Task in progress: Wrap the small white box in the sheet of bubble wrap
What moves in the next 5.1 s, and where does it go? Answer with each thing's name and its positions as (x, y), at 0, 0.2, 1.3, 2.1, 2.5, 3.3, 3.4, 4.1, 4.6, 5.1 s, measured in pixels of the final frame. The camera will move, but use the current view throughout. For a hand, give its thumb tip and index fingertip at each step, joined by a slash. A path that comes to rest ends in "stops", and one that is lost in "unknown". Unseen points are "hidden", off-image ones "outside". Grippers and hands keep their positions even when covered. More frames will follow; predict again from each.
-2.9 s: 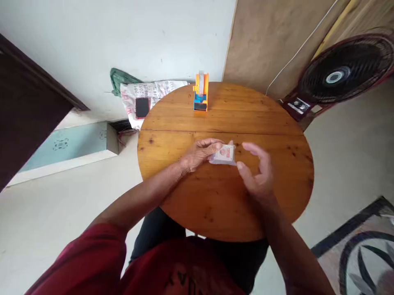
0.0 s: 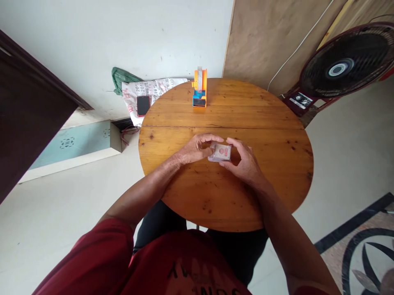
left hand: (219, 152)/(223, 143) (222, 151)/(223, 143) (224, 149)/(223, 151) (223, 154)/(223, 156) (216, 155)/(225, 136) (217, 161)/(224, 135) (217, 163)/(223, 135) (215, 159)/(217, 138) (213, 154)/(216, 149) (207, 144)/(211, 132)
right hand: (222, 161)/(225, 140) (223, 159)/(225, 139) (222, 159)/(224, 140) (222, 160)/(223, 141) (222, 160)/(223, 141) (225, 160)/(226, 139) (225, 162)/(228, 138) (227, 157)/(232, 136) (226, 155)/(226, 145) (240, 150)/(238, 142)

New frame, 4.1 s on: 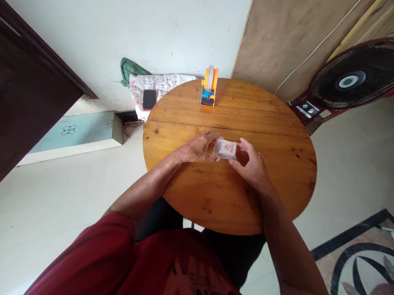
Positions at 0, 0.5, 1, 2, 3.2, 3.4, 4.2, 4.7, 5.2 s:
left hand: (219, 160)/(223, 139) (217, 155)/(221, 150) (213, 144)/(217, 132) (226, 159)/(232, 130) (227, 159)/(233, 132) (227, 160)/(233, 132) (220, 152)/(225, 131) (224, 158)/(227, 133) (225, 158)/(230, 142)
right hand: (231, 159)/(238, 138) (230, 158)/(231, 148) (245, 153)/(244, 145) (232, 147)/(231, 145) (239, 150)/(238, 148) (236, 159)/(239, 134) (233, 154)/(232, 143) (234, 148)/(232, 149) (237, 145)/(233, 147)

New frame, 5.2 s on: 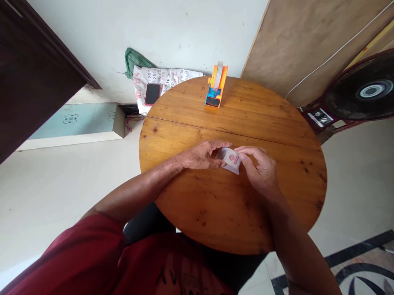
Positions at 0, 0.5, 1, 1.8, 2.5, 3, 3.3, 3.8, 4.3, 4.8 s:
small white box: (232, 159) (231, 160) (232, 159) (232, 159) (232, 161) (235, 173) (230, 182) (227, 185) (220, 187) (224, 186)
sheet of bubble wrap: (230, 160) (229, 161) (230, 160) (229, 159) (229, 160) (236, 167) (235, 169) (233, 171) (225, 169) (228, 171)
left hand: (226, 167)/(234, 150) (226, 167)/(230, 159) (227, 169)/(232, 149) (223, 169)/(229, 139) (225, 171)/(228, 151) (229, 178)/(241, 156) (231, 182)/(243, 154) (238, 166)/(233, 167) (235, 152)/(224, 155) (232, 148)/(229, 152)
right hand: (241, 155)/(237, 156) (239, 157)/(234, 160) (236, 166)/(237, 150) (237, 164)/(238, 151) (238, 157)/(236, 158) (257, 153)/(252, 156) (264, 150)/(259, 153) (265, 145)/(260, 145) (263, 155)/(258, 159) (247, 151)/(242, 155)

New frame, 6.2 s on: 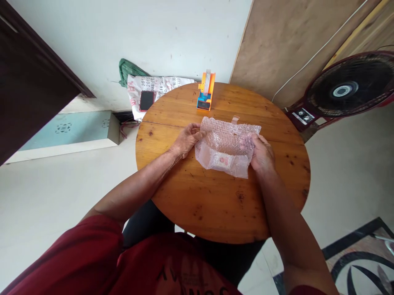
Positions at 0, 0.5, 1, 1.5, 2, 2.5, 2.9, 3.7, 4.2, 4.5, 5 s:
small white box: (222, 161) (223, 159) (224, 161) (224, 161) (224, 161) (224, 161) (223, 161) (226, 159) (271, 165) (282, 170) (282, 170)
sheet of bubble wrap: (226, 147) (225, 147) (227, 147) (220, 155) (217, 160) stops
left hand: (211, 134)/(203, 129) (206, 134)/(205, 128) (213, 165)/(222, 158) (208, 203)/(212, 201) (223, 191)/(220, 192) (225, 193)/(234, 184) (226, 195)/(238, 183) (223, 170)/(219, 140) (230, 190)/(230, 161) stops
right hand: (253, 134)/(249, 136) (251, 138)/(254, 135) (250, 141)/(252, 134) (249, 145)/(251, 137) (249, 146)/(253, 137) (253, 153)/(251, 149) (222, 164)/(215, 150) (227, 166)/(224, 156) (270, 169)/(273, 160) (261, 174)/(259, 162) (223, 154)/(225, 148)

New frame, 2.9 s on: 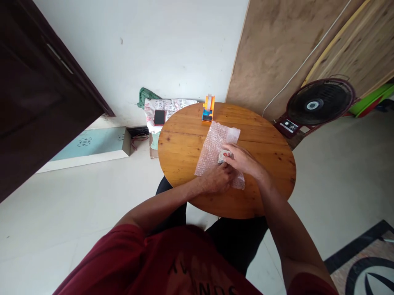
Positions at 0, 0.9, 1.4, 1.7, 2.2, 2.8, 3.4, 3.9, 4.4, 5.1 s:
small white box: (225, 156) (227, 156) (262, 159) (270, 161) stops
left hand: (229, 183)/(238, 173) (226, 164)/(221, 142) (232, 180)/(231, 158) (232, 179)/(231, 159) (231, 178)/(232, 159) (225, 161)/(228, 151) (225, 165)/(222, 148) (223, 160)/(221, 150) (226, 170)/(229, 154) (225, 170)/(228, 154)
right hand: (224, 158)/(219, 148) (228, 161)/(226, 154) (261, 162)/(263, 155) (253, 161)/(251, 154) (224, 152)/(225, 149) (231, 152)/(230, 146) (236, 151)/(236, 143) (238, 150)/(237, 143) (238, 150)/(237, 143) (248, 149)/(247, 142)

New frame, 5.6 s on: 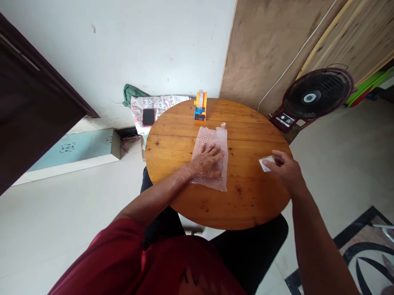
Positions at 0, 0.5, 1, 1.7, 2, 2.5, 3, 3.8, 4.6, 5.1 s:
small white box: (267, 164) (207, 149) (226, 153) (219, 153) stops
sheet of bubble wrap: (211, 157) (211, 157) (211, 157) (211, 157) (211, 157) (211, 157) (211, 157) (216, 159) (216, 149) (215, 149)
left hand: (221, 175)/(225, 155) (221, 172)/(227, 158) (209, 160)/(215, 150) (206, 159)/(213, 152) (205, 160)/(212, 151) (206, 160)/(213, 150) (206, 158)/(213, 147) (208, 168)/(210, 168) (216, 153)/(212, 153) (213, 152)/(209, 155)
right hand: (264, 159)/(270, 151) (205, 143)/(205, 142) (225, 149)/(225, 144) (218, 160)/(219, 149) (218, 162)/(217, 147) (218, 163)/(216, 148) (218, 164)/(217, 146) (219, 159)/(217, 148) (232, 158)/(225, 146) (227, 152)/(228, 156)

